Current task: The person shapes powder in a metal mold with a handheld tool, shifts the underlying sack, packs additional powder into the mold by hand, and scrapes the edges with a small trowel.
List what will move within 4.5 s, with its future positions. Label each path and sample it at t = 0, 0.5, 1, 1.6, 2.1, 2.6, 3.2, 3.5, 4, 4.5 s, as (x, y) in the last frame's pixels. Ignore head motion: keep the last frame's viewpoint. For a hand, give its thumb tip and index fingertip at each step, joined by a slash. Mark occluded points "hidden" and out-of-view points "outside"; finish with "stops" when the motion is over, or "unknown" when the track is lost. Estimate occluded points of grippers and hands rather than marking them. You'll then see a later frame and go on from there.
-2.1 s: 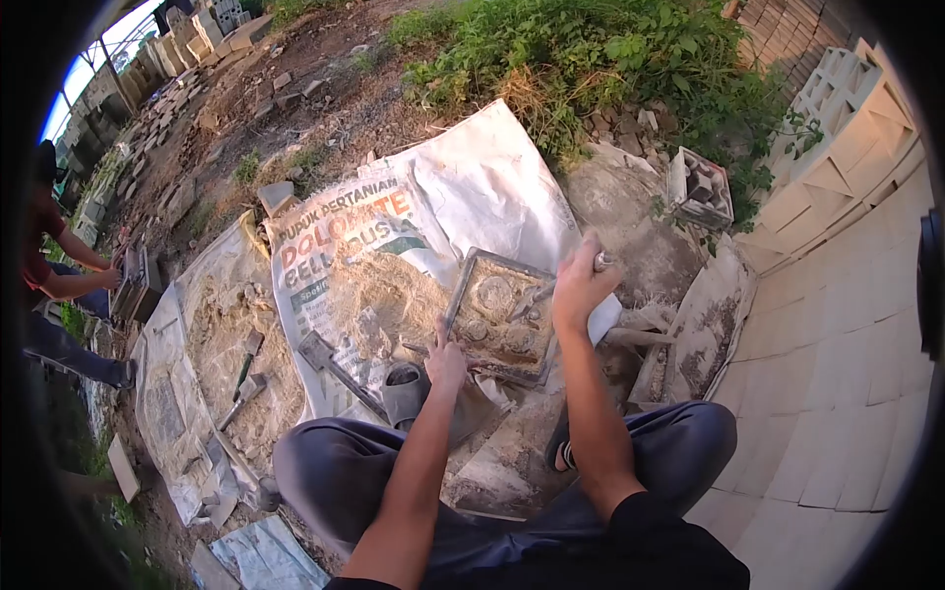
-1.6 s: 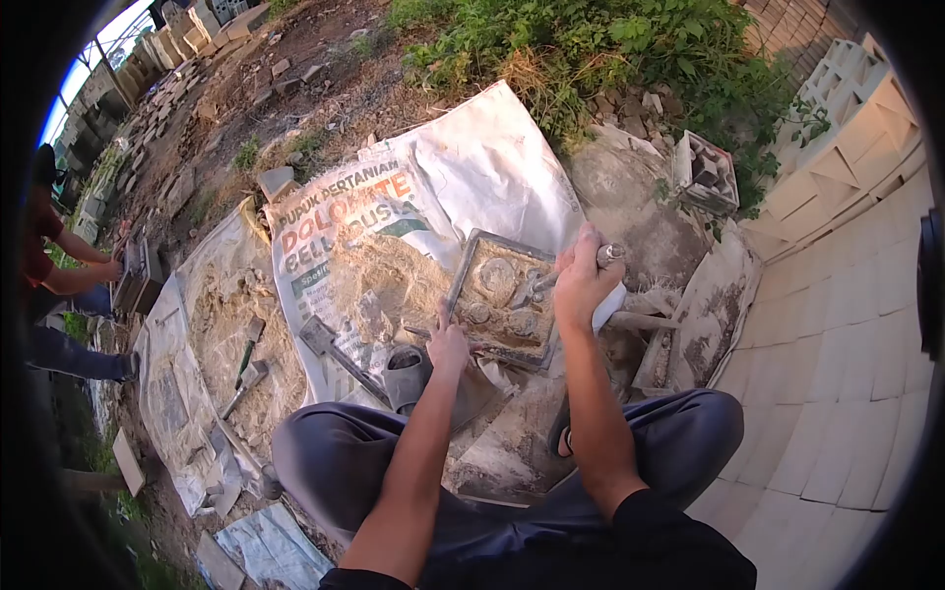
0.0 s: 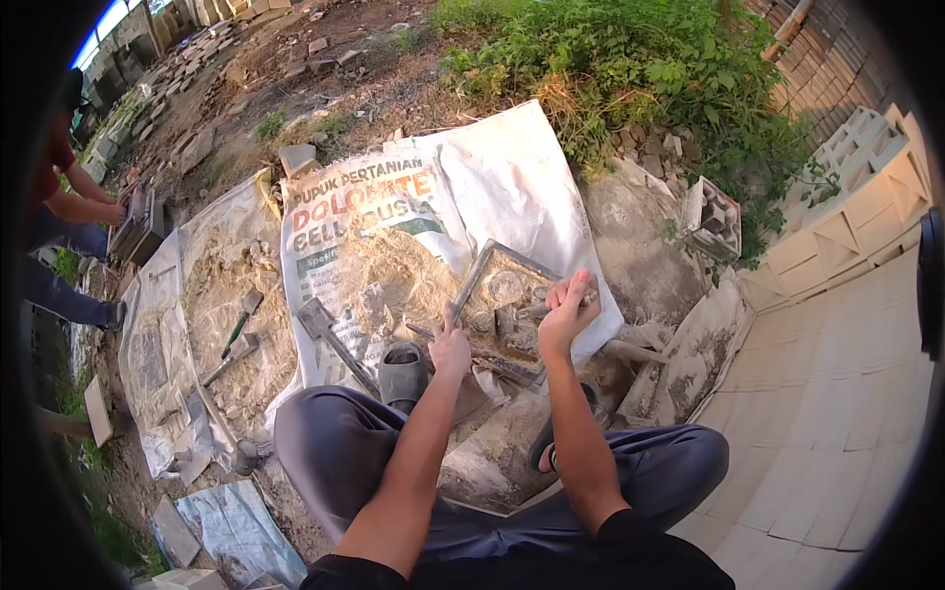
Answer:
long metal tamping tool: (537, 310) (527, 300) (542, 295) (530, 239) (514, 216) (497, 268) (494, 293) (527, 268) (706, 302) (730, 301)
left hand: (477, 357)/(470, 338) (476, 353)/(467, 334) (474, 353)/(467, 336) (473, 308)/(463, 294) (462, 304)/(454, 291) (439, 303)/(443, 303) (429, 313)/(435, 310) (442, 313)/(440, 305) (550, 343)/(551, 317) (555, 337)/(557, 316)
right hand: (592, 269)/(570, 300) (548, 251)/(543, 283) (570, 244)/(560, 281) (586, 176)/(560, 209) (546, 165)/(543, 200) (508, 234)/(511, 261) (505, 256)/(504, 288) (542, 206)/(540, 244) (734, 218)/(722, 253) (766, 221)/(749, 251)

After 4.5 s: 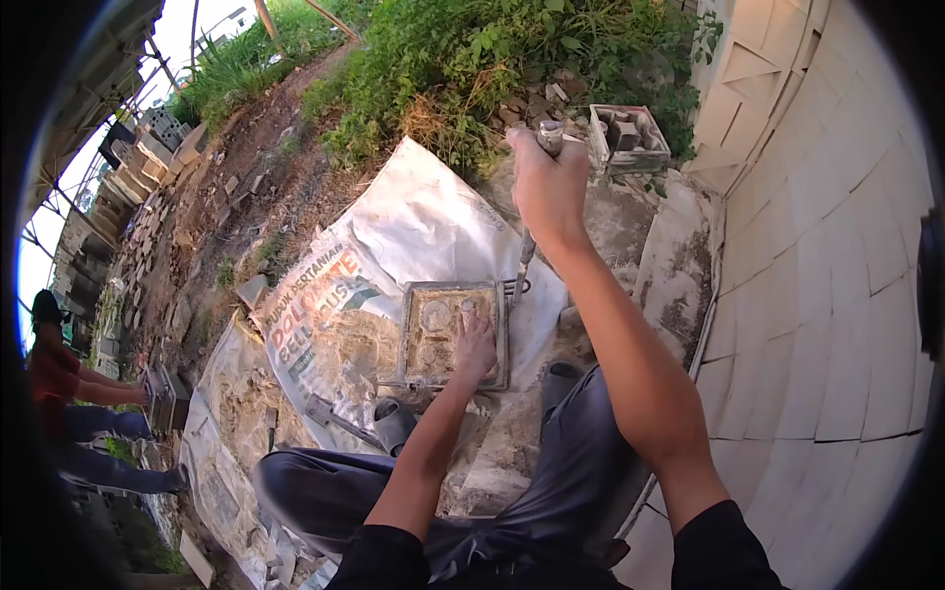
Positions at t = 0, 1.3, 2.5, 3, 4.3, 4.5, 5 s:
long metal tamping tool: (529, 240) (443, 306) (444, 435) (425, 445) (437, 442) stops
left hand: (491, 338)/(488, 318) (416, 391)/(412, 387) (398, 428)/(387, 419) (390, 448)/(389, 435) (387, 380)/(385, 383) (399, 363)/(394, 363) (401, 369)/(397, 370)
right hand: (516, 134)/(519, 177) (386, 240)/(403, 255) (409, 422)/(416, 413) (425, 429)/(424, 433) (532, 402)/(531, 411) (516, 353)/(515, 360) (510, 359)/(509, 360)

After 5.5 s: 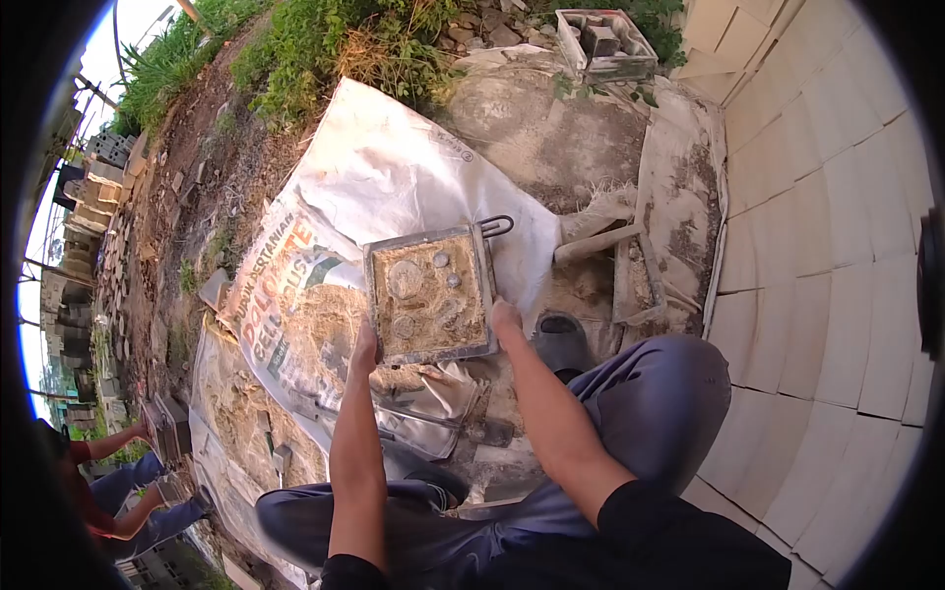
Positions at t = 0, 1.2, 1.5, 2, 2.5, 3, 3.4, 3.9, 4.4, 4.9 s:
square metal mold: (430, 295) (437, 294) (440, 295) (441, 294) (438, 291) (443, 304) (444, 308) (455, 300) (470, 315) (372, 360)
left hand: (365, 318)/(386, 323) (453, 352)/(455, 347) (484, 351)/(488, 347) (482, 351)/(483, 348) (475, 349)/(485, 344) (368, 333)/(391, 342) (360, 302)/(375, 306) (367, 292)/(395, 292) (381, 352)/(403, 344) (318, 410)/(332, 398)
right hand: (496, 309)/(494, 308) (507, 332)/(501, 334) (511, 330)/(517, 326) (510, 341)/(502, 346) (502, 323)/(488, 323) (482, 283)/(467, 290) (495, 288)/(486, 296) (500, 276)/(486, 287) (510, 290)/(497, 303) (393, 318)/(389, 330)

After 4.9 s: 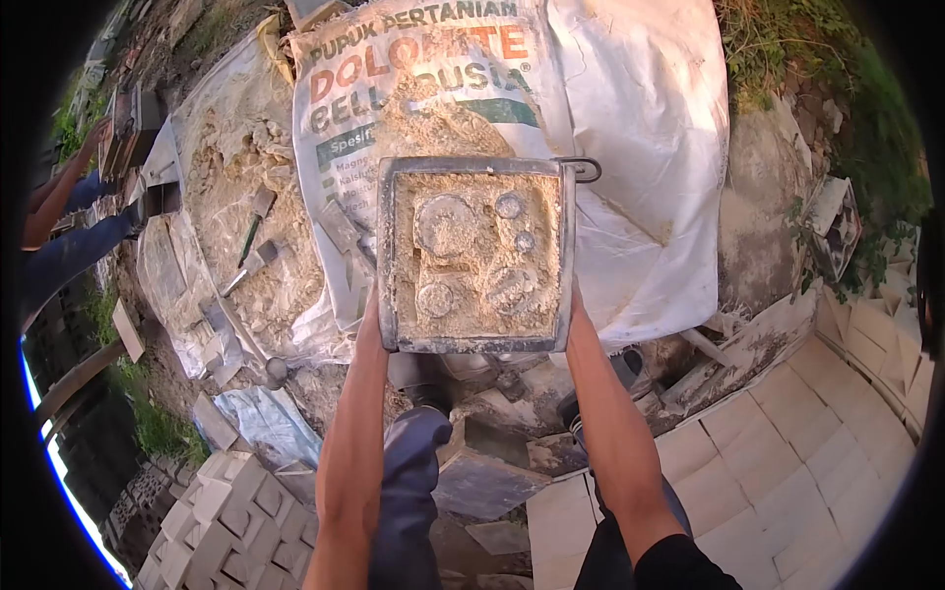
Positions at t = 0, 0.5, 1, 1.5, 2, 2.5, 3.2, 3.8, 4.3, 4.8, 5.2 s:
square metal mold: (475, 254) (419, 181) (420, 187) (413, 185) stops
white woven sack with green stripes: (638, 155) (638, 155) (638, 155) (638, 155) (644, 209) (725, 199) (743, 162) hidden hidden (767, 200) (654, 321)
left hand: (378, 277)/(399, 264) (332, 202)/(357, 199) (316, 191)/(358, 191) (330, 213)/(345, 213) (569, 331)/(535, 328) (602, 330)/(575, 343) (713, 301)/(686, 265) unknown
right hand: (552, 255)/(529, 253) (486, 177)/(473, 183) (494, 191)/(481, 194) (596, 298)/(599, 298) (679, 319)/(676, 313) (764, 372)/(750, 357) (820, 340)/(806, 339) unknown

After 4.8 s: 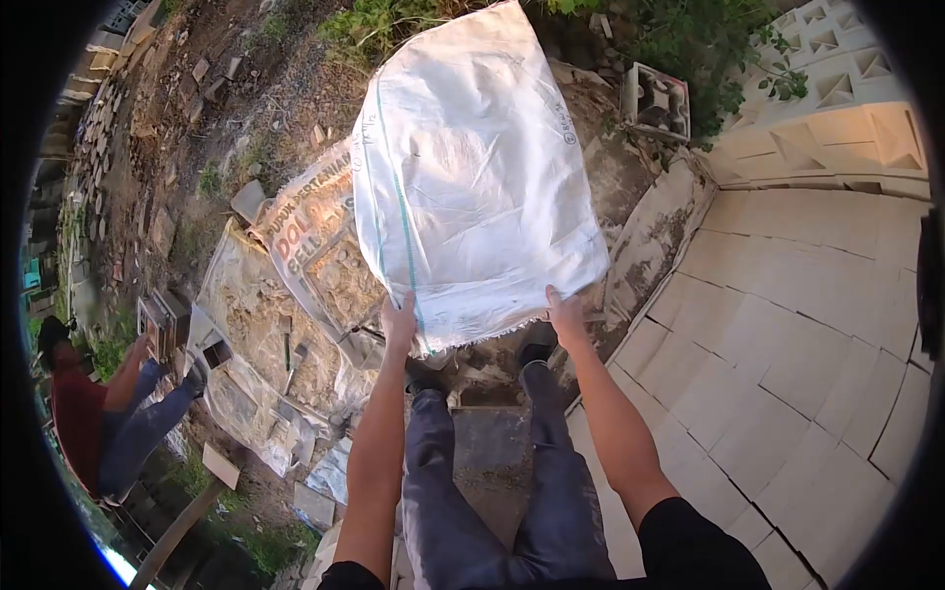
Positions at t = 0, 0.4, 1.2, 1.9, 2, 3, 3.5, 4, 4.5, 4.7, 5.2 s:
white woven sack with green stripes: (472, 184) (482, 274) (484, 233) (480, 261) (482, 266) (479, 241) (506, 218) (486, 239) (480, 236) (485, 232) (489, 220)
printed dolomite sack: (317, 236) (317, 236) (317, 236) (317, 236) (317, 236) (323, 250) (393, 270) (379, 263) (342, 259) (343, 259) (338, 247)
left hand: (410, 294)/(401, 292) (438, 362)/(431, 360) (520, 335)/(518, 319) (443, 332)/(431, 332) (442, 335)/(429, 336) (443, 317)/(437, 313) (464, 290)/(452, 285) (415, 325)/(417, 326) (399, 330)/(404, 332) (403, 329)/(408, 334) (431, 328)/(430, 327)
right hand: (547, 287)/(547, 291) (533, 392)/(543, 394) (491, 305)/(498, 297) (473, 341)/(458, 324) (458, 356)/(445, 335) (440, 317)/(446, 308) (499, 263)/(502, 255) (449, 301)/(448, 279) (414, 246)/(403, 234) (398, 236)/(398, 220) (370, 209)/(364, 198)

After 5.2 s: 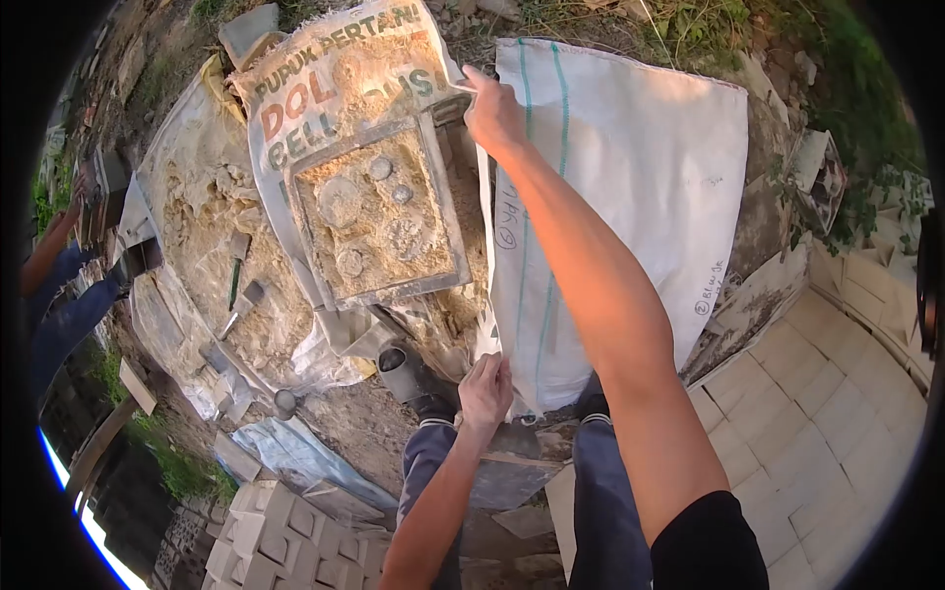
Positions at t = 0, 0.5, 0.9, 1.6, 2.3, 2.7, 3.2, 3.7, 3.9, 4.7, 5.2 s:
square metal mold: (375, 211) (375, 211) (375, 211) (393, 212) (376, 217) (388, 248) (509, 325) (599, 239) (590, 242) (597, 249) (597, 249)
printed dolomite sack: (369, 147) (399, 176) stops
left hand: (505, 363)/(502, 359) (545, 358)/(549, 330) (300, 341)/(312, 333) (310, 249)/(320, 257) (305, 231)/(328, 226) (310, 271)/(334, 261) (408, 352)/(427, 331) (521, 226)/(537, 227) (511, 231)/(521, 234) (572, 264)/(547, 228) (589, 274)/(585, 225)
right hand: (475, 104)/(469, 79) (579, 258)/(582, 227) (504, 257)/(495, 254) (478, 214)/(474, 217) (448, 203)/(435, 216) (472, 236)/(455, 235) (583, 327)/(566, 320) (650, 265)/(636, 253) (637, 272)/(623, 262) (670, 275)/(685, 256) (634, 280)/(654, 249)

